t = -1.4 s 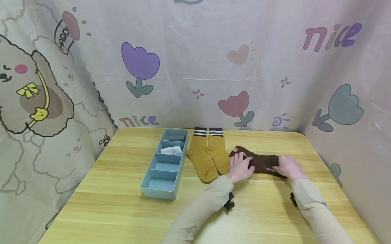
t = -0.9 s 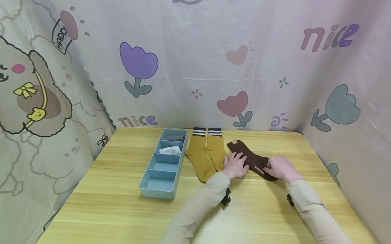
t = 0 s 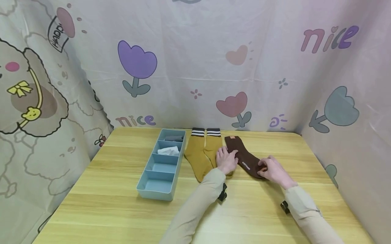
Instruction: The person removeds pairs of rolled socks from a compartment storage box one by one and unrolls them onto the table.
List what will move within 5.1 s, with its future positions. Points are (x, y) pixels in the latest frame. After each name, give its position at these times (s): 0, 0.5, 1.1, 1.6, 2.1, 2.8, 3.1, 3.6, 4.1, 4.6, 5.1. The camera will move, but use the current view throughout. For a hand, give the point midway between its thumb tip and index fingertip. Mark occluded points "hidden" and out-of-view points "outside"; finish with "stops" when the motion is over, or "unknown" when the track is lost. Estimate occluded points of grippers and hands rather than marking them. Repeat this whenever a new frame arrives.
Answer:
brown sock with orange toe stripe: (245, 158) (242, 157) (241, 158) (242, 157) (243, 154) (262, 150) (265, 152) (270, 161) stops
brown sock with orange toe stripe: (244, 160) (242, 160) (241, 162) (247, 168) stops
left hand: (234, 155) (229, 153) (227, 152) (226, 148) (226, 145) (245, 150) (251, 155) (250, 157) (239, 154) (224, 153) (199, 153)
right hand: (256, 172) (254, 173) (250, 172) (251, 167) (256, 158) (274, 153) (279, 156) (284, 157) (271, 155) (254, 155) (238, 156)

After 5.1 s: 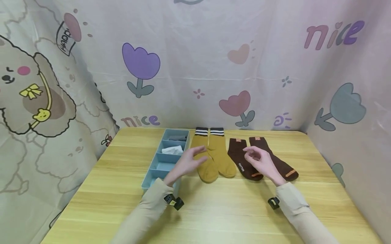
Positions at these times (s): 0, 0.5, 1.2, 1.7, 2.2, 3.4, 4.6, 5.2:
white ankle sock: (173, 150) (173, 150) (173, 150) (173, 150) (173, 150) (168, 150) (192, 162) (209, 184)
white ankle sock: (173, 150) (173, 150) (173, 150) (173, 150) (173, 150) (168, 150) (192, 162) (209, 184)
left hand: (202, 152) (171, 149) (148, 154) (149, 163) (148, 165) (147, 165) (147, 165) (174, 164)
right hand: (241, 154) (224, 153) (197, 151) (181, 149) (164, 147) (162, 151) (187, 162) (202, 184)

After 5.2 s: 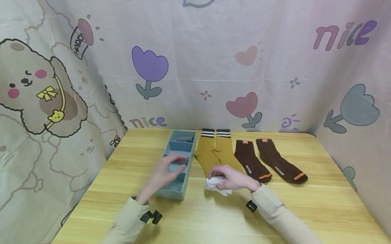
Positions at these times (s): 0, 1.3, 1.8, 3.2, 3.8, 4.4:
white ankle sock: (217, 184) (228, 194) (229, 195) (230, 198) (228, 199) (225, 204)
white ankle sock: (217, 184) (228, 194) (229, 195) (230, 198) (228, 199) (225, 204)
left hand: (182, 165) (213, 197) (213, 200) (216, 207) (217, 208) (208, 212)
right hand: (209, 185) (219, 191) (219, 189) (222, 192) (220, 189) (218, 189)

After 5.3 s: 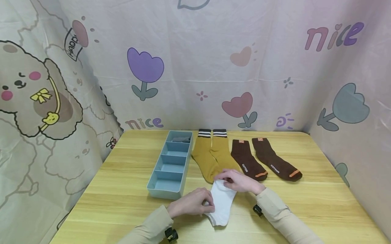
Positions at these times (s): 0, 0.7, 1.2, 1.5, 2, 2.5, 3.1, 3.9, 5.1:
left hand: (210, 213) (210, 212) (209, 212) (209, 212) (209, 212) (209, 212) (205, 202) (203, 196) (201, 190)
right hand: (215, 183) (216, 189) (217, 189) (218, 188) (218, 188) (219, 188) (226, 187) (230, 196) (229, 211)

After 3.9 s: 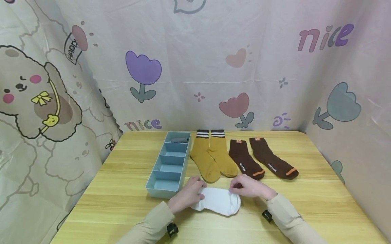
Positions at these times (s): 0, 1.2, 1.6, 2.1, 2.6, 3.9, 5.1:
left hand: (201, 195) (199, 190) (199, 188) (199, 188) (199, 188) (199, 187) (200, 183)
right hand: (228, 194) (227, 209) (226, 209) (225, 210) (225, 210) (226, 209) (223, 208)

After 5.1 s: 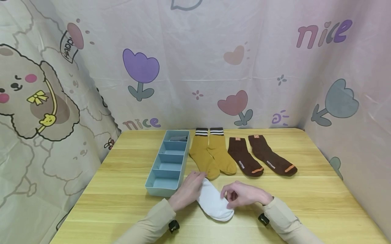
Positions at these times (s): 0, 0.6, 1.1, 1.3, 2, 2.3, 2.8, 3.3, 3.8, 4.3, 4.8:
white ankle sock: (213, 200) (214, 196) (216, 192) (217, 189) (221, 187) (227, 188) (236, 189) (241, 189) (241, 190) (249, 192) (256, 198)
left hand: (199, 182) (203, 178) (206, 173) (206, 171) (207, 171) (209, 172) (216, 176) (219, 177) (217, 180) (225, 184) (231, 189)
right hand: (222, 205) (222, 204) (221, 207) (220, 205) (228, 195) (238, 196) (250, 197) (254, 197) (256, 198) (265, 203) (277, 208)

